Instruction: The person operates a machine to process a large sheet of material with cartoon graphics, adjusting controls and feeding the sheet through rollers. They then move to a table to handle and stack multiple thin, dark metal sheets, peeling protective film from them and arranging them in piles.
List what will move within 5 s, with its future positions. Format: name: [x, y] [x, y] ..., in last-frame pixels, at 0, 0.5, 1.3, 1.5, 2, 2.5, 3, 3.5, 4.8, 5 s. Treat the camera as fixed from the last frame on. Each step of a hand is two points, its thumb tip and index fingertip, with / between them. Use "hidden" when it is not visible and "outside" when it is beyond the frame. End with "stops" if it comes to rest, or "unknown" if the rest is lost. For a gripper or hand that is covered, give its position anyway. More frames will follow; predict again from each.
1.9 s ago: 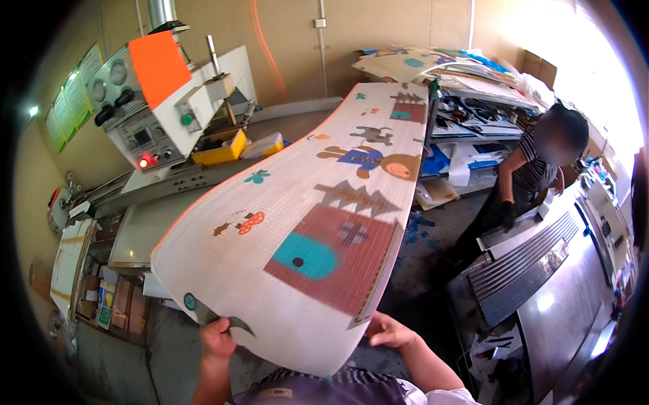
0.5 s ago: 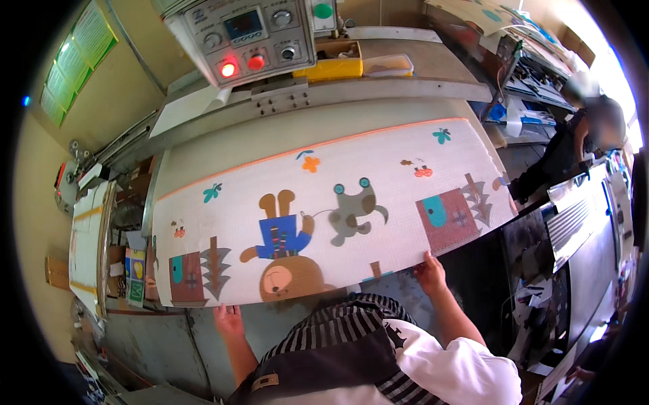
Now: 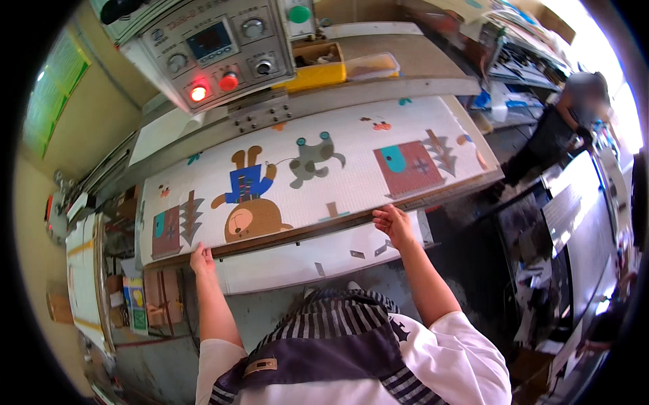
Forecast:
cartoon-printed mat: [299, 177] [283, 181] [276, 175] [285, 173] [230, 195] stops
large black pressure knob: [117, 9] [117, 9] [117, 9] [117, 9] [117, 9] [122, 0] [105, 13] [96, 24] stops
left hand: [200, 243]/[198, 241] [206, 231]/[204, 230] [207, 231]/[209, 235] [213, 226]/[216, 230] [242, 246]/[231, 239] [244, 245]/[236, 237] [245, 140]/[237, 108] [238, 109]/[228, 95] [245, 102]/[238, 86] [231, 119]/[222, 103]
right hand: [390, 204]/[383, 208] [368, 208]/[373, 201] [354, 211]/[370, 193] [365, 210]/[382, 191] unknown

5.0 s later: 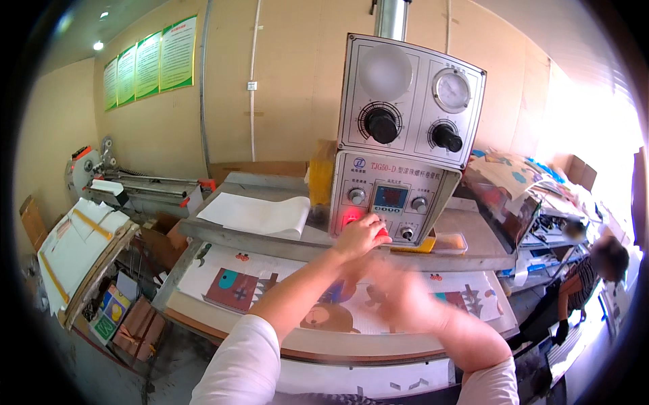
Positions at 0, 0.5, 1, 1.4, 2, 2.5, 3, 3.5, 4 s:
small silver control knob: [356, 195] [356, 195] [356, 195] [356, 195] [356, 195] [356, 195] [356, 195] [356, 195] [370, 194]
left hand: [384, 241]/[382, 226] [362, 330]/[377, 324] [343, 349]/[352, 344] [328, 342]/[329, 331] [367, 287]/[375, 270] [401, 240]/[396, 226] [400, 235]/[396, 225] [337, 330]/[335, 316] [330, 334]/[330, 321]
right hand: [360, 305]/[348, 289] outside/[222, 385] outside [372, 135]/[413, 92] [468, 142]/[479, 106] [453, 199]/[456, 196] [469, 193]/[475, 188] [415, 229]/[417, 207] [380, 208]/[379, 191]

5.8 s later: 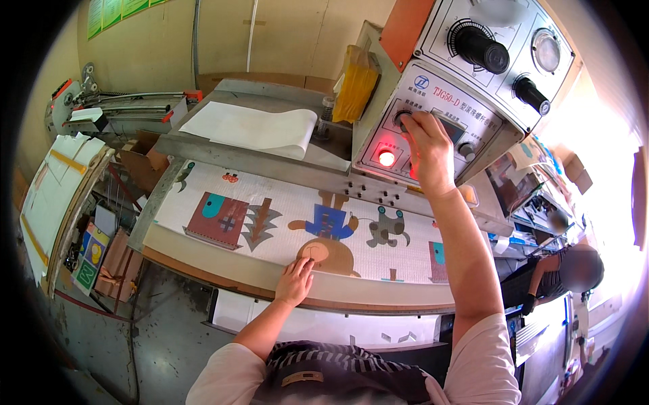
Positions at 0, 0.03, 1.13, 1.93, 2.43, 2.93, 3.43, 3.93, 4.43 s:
left hand: [311, 276]/[312, 262] [311, 276]/[312, 262] [429, 187]/[447, 162] [449, 154]/[458, 143] [346, 271]/[350, 257] [329, 275]/[330, 260] [335, 276]/[343, 263] [350, 393]/[355, 392] outside/[367, 404]
right hand: [411, 136]/[407, 119] [411, 136]/[407, 119] [388, 286]/[394, 275] [387, 287]/[392, 275] [381, 285]/[386, 272] [379, 282]/[386, 270] [361, 402]/[364, 400] outside unknown

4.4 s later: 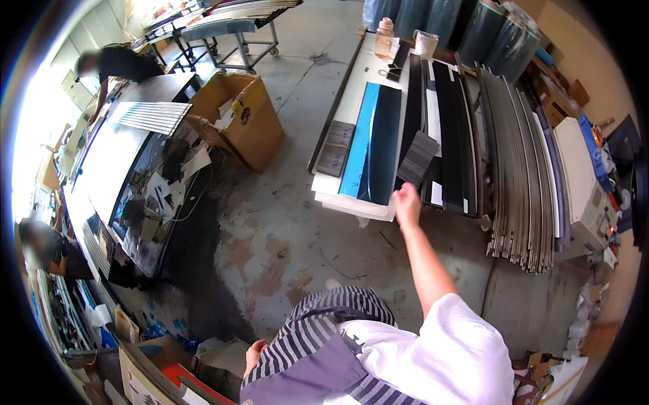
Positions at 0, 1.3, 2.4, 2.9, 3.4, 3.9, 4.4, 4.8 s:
stack of thin gray sheets: [418, 158] [410, 154] [144, 191] [132, 201] [122, 183] [115, 170] stops
thin gray sheet: hidden hidden [201, 185] [185, 172] [171, 168] [171, 168] [145, 192] [170, 159]
left hand: [267, 346]/[263, 342] [233, 228]/[234, 220] [154, 192]/[158, 191] [134, 210]/[137, 210] [124, 187]/[124, 188] [122, 177]/[114, 182] [120, 163]/[122, 162] [134, 162]/[137, 165]
right hand: [394, 193]/[402, 185] [412, 173]/[432, 168] [165, 175]/[167, 173] [157, 153]/[159, 154] [141, 149]/[143, 149] [136, 152]/[138, 152] [116, 153]/[122, 152] [139, 143]/[140, 142]

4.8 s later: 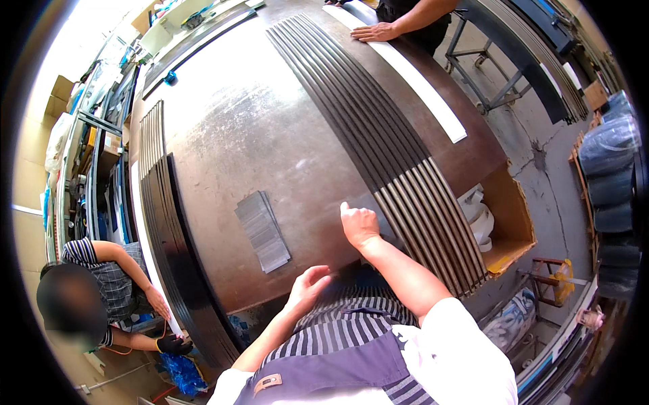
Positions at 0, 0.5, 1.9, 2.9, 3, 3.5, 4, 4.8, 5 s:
thin gray sheet: hidden [336, 264] [254, 239] [320, 235] [321, 238] [306, 242] [318, 235] [324, 238] [324, 238]
left hand: [329, 278]/[328, 269] [311, 251]/[317, 242] [252, 243]/[248, 231] [242, 233]/[232, 222] [254, 240]/[244, 228] [304, 241]/[304, 236] [245, 208]/[234, 198] [233, 220]/[223, 208] [233, 220]/[223, 209]
right hand: [346, 214]/[348, 214] [309, 224]/[317, 233] [311, 235]/[313, 221] [329, 238]/[340, 225] [329, 236]/[340, 230] [314, 250]/[322, 248] [325, 240]/[335, 228] [314, 67]/[327, 51] [314, 64]/[326, 52]

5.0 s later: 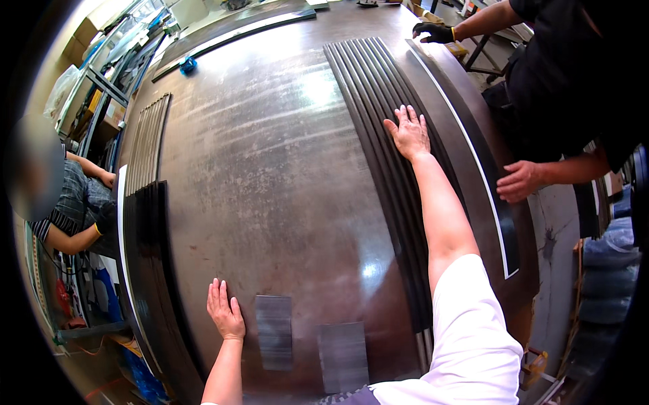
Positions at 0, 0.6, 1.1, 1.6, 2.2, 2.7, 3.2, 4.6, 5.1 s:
thin gray sheet: [343, 356] [343, 356] [343, 356] [343, 356] [343, 356] [343, 356] [348, 367] outside [391, 402]
thin gray sheet: hidden hidden hidden hidden hidden hidden [336, 338] [339, 335] [321, 317]
left hand: [234, 300]/[223, 283] [234, 300]/[224, 283] [235, 301]/[224, 284] [235, 303]/[223, 285] [236, 297]/[225, 281] [239, 285]/[225, 269] [256, 360]/[238, 342] [347, 381]/[365, 366] [338, 371]/[350, 351]
right hand: [384, 121]/[400, 106] [392, 128]/[405, 114] [383, 115]/[403, 95] [378, 110]/[395, 95] [344, 318]/[346, 298] [346, 351]/[361, 325] [367, 340]/[374, 325] outside/[400, 382] [374, 389]/[396, 361]

